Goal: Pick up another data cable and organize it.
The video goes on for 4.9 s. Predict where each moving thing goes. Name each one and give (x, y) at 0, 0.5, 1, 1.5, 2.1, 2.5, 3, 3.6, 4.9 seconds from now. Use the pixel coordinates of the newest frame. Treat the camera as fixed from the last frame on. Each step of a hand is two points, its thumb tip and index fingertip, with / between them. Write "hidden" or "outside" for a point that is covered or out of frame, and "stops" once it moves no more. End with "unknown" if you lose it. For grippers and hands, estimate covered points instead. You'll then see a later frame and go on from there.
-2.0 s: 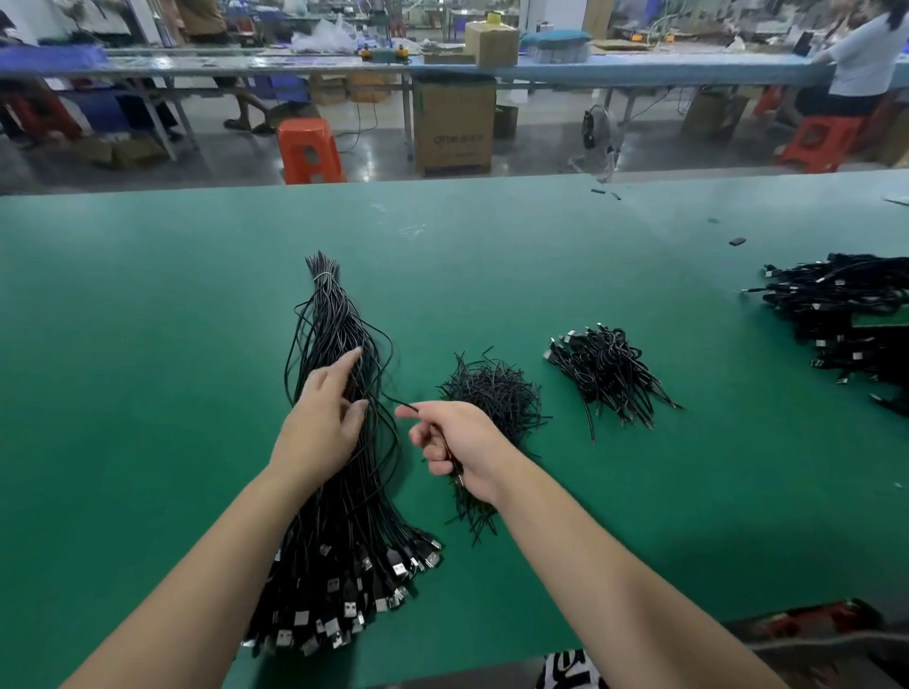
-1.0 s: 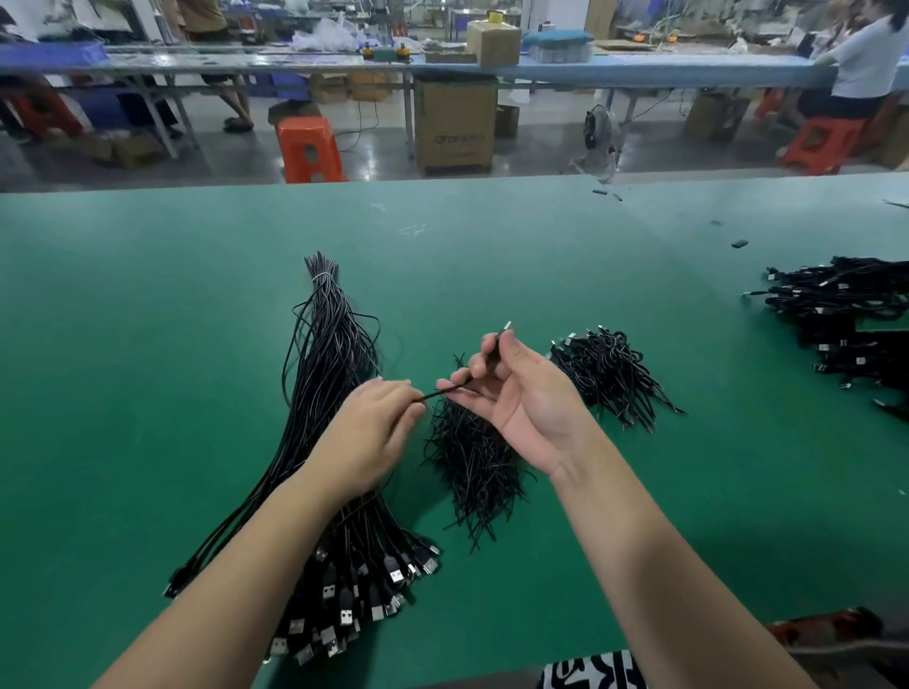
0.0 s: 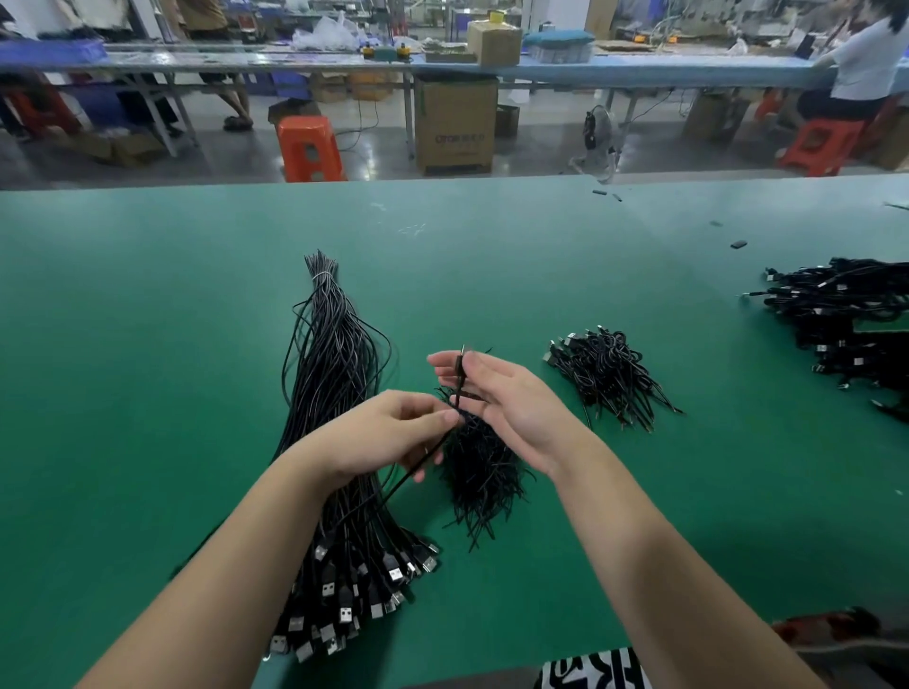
black USB data cable: (452, 419) (444, 422) (436, 428) (393, 382) (426, 409) (375, 393) (411, 431) (411, 414) (421, 414)
left hand: (459, 414)/(463, 434) (467, 393)/(477, 437) (451, 396)/(469, 450) (339, 301)/(393, 290) (415, 413)/(423, 440) (335, 323)/(366, 325) (414, 438)/(408, 472) (411, 350)/(437, 374) (432, 377)/(459, 395)
right hand: (460, 351)/(430, 357) (451, 355)/(415, 363) (444, 360)/(411, 362) (413, 389)/(436, 431) (438, 399)/(446, 424) (418, 433)/(431, 461) (437, 419)/(438, 441) (458, 394)/(463, 417) (409, 444)/(418, 430)

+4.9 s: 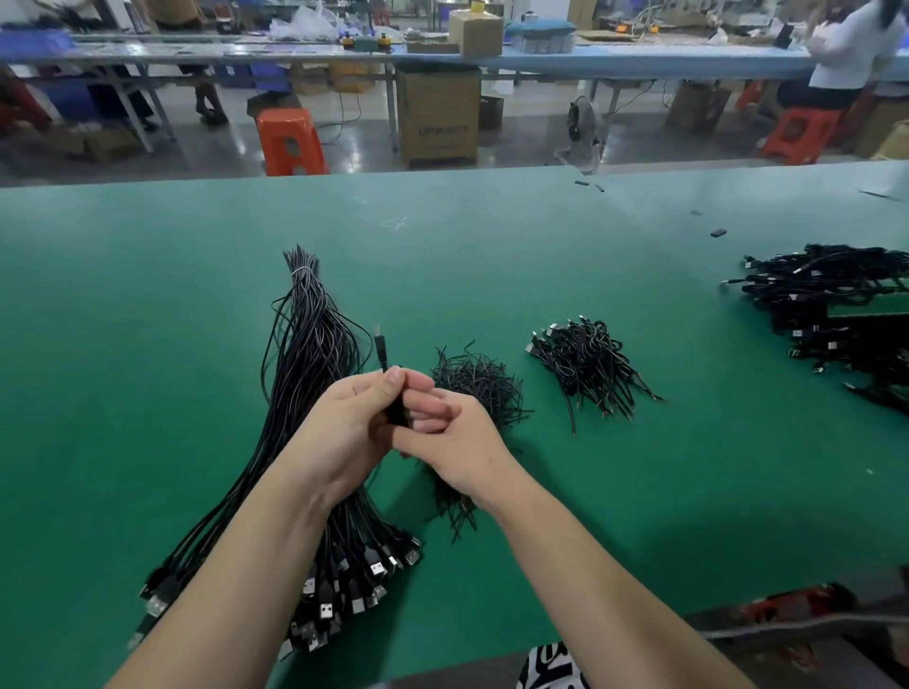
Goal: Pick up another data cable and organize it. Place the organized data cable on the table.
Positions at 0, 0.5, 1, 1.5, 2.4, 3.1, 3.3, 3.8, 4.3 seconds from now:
black USB data cable: (396, 406) (422, 405) (417, 400) (420, 395) (450, 387) (445, 390) (429, 397) (448, 393) (458, 429)
black twist tie: hidden hidden hidden hidden (412, 433) (393, 410) (412, 394) (443, 395) hidden
left hand: (406, 369)/(434, 386) (408, 379)/(394, 429) (423, 381)/(418, 394) (429, 374)/(429, 390) (394, 443)/(399, 445) (373, 406)/(384, 407) (405, 388)/(414, 394) (426, 410)/(428, 406) (439, 401)/(448, 405)
right hand: (386, 438)/(394, 423) (407, 418)/(415, 398) (416, 416)/(416, 411) (430, 406)/(426, 413) (451, 396)/(472, 424) (450, 403)/(445, 431) (429, 407)/(408, 401) (453, 390)/(436, 408) (445, 414)/(453, 438)

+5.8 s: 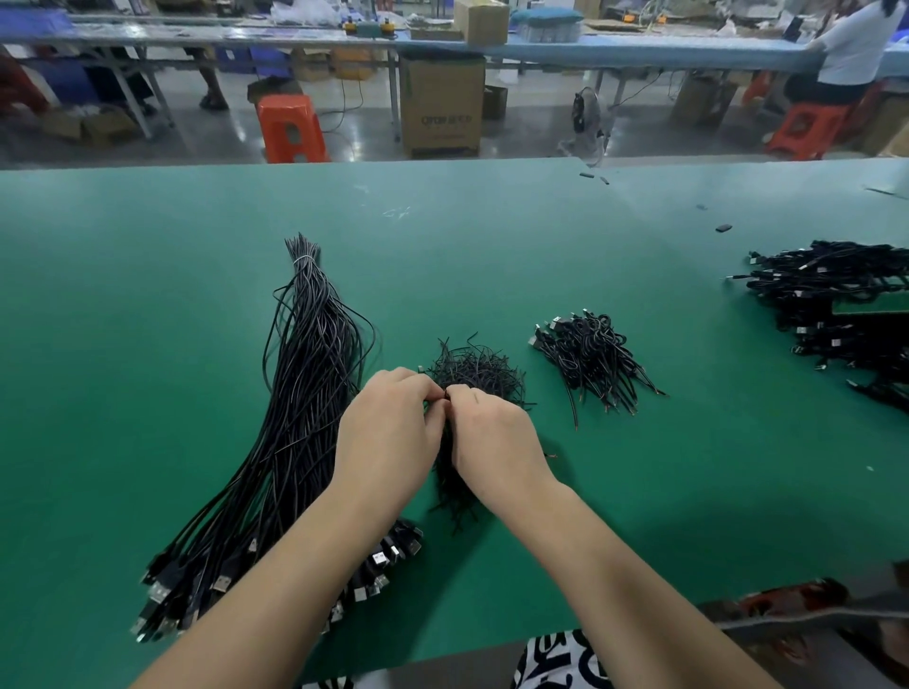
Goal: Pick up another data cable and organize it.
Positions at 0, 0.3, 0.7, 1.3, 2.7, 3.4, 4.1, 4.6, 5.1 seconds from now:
black USB data cable: (446, 403) (443, 406) (448, 409) (455, 405) (452, 382) (450, 408) (442, 396) (441, 394) (435, 382)
left hand: (441, 397)/(440, 396) (437, 395)/(436, 397) (429, 395)/(423, 395) (436, 401)/(435, 397) (441, 401)/(443, 412) (429, 401)/(432, 400) (424, 412)/(427, 408) (424, 398)/(426, 400) (425, 398)/(428, 404)
right hand: (464, 442)/(456, 420) (463, 442)/(454, 421) (441, 411)/(429, 413) (447, 403)/(438, 409) (451, 391)/(449, 399) (448, 382)/(443, 383) (440, 392)/(438, 391) (454, 382)/(435, 372) (437, 387)/(432, 393)

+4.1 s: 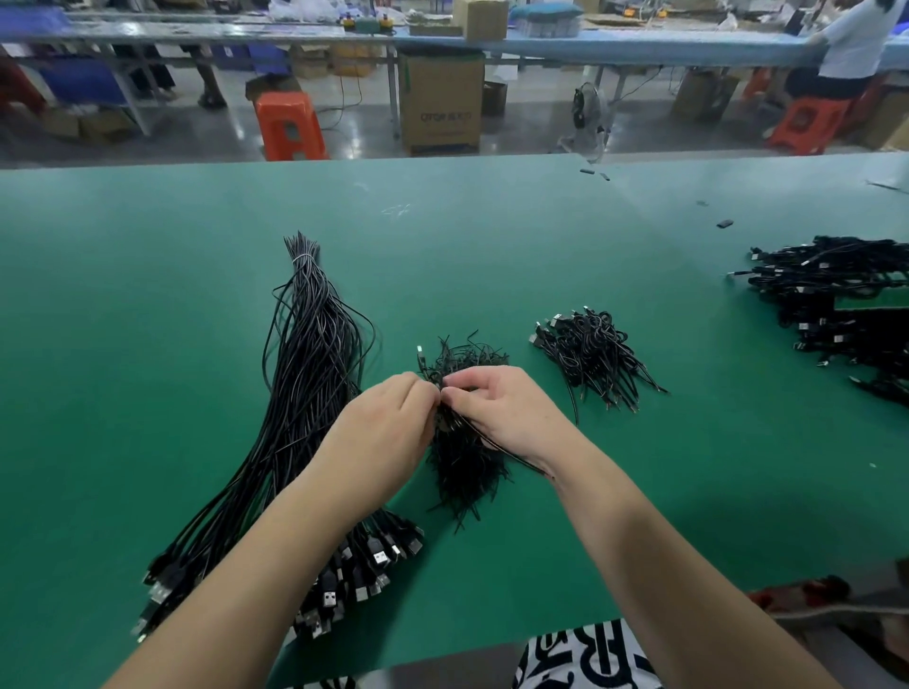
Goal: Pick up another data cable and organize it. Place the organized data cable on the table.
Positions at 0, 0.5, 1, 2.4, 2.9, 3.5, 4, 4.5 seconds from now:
black USB data cable: (442, 395) (441, 393) (435, 381) (439, 398) (444, 397) (476, 373) (576, 325) (560, 334)
left hand: (424, 411)/(427, 407) (424, 397)/(426, 399) (424, 397)/(428, 403) (426, 394)/(426, 394) (433, 401)/(399, 380) (378, 380)/(371, 374) (345, 435)/(336, 414) (345, 431)/(337, 412)
right hand: (440, 391)/(438, 389) (454, 381)/(435, 371) (437, 386)/(431, 392) (442, 384)/(464, 421) (445, 394)/(424, 406) (482, 379)/(478, 360) (575, 329)/(581, 325) (572, 340)/(578, 340)

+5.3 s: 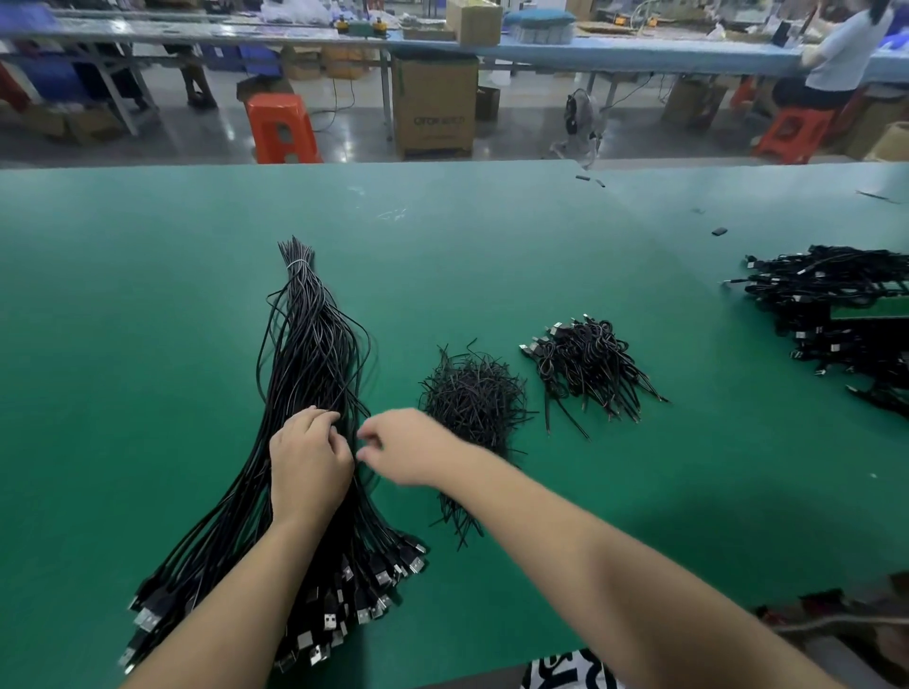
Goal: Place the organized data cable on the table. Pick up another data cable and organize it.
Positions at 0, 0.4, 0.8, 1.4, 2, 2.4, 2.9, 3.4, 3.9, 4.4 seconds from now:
black USB data cable: hidden hidden (315, 463) (331, 424) (373, 384) (414, 390) (439, 357) (479, 402) (414, 406) (403, 406)
left hand: (330, 441)/(332, 424) (323, 432)/(334, 413) (318, 432)/(312, 459) (340, 355)/(339, 375) (371, 396)/(369, 387) (397, 410)/(388, 442) (349, 403)/(325, 429) (402, 347)/(416, 346) (397, 331)/(439, 350) (392, 348)/(440, 344)
right hand: (363, 446)/(365, 442) (362, 493)/(359, 476) (358, 489)/(353, 463) (349, 418)/(317, 441) (416, 362)/(400, 362) (468, 329)/(449, 344) (579, 268)/(555, 287) (459, 326)/(436, 350) (401, 375)/(389, 411) (392, 386)/(387, 416)

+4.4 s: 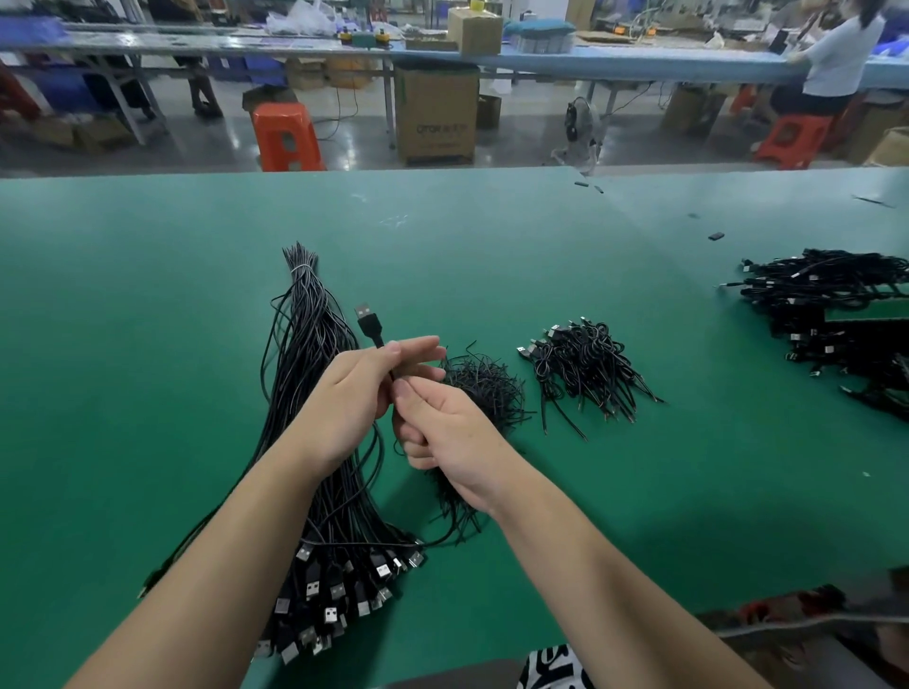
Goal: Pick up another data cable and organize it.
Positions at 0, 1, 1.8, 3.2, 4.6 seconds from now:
black USB data cable: (402, 402) (393, 399) (384, 442) (352, 397) (396, 401)
left hand: (392, 346)/(437, 343) (381, 365)/(391, 399) (396, 432)/(395, 480) (342, 309)/(369, 335) (399, 337)/(424, 366)
right hand: (392, 383)/(386, 411) (396, 399)/(400, 431) (392, 426)/(402, 456) (383, 416)/(392, 454) (385, 432)/(388, 407)

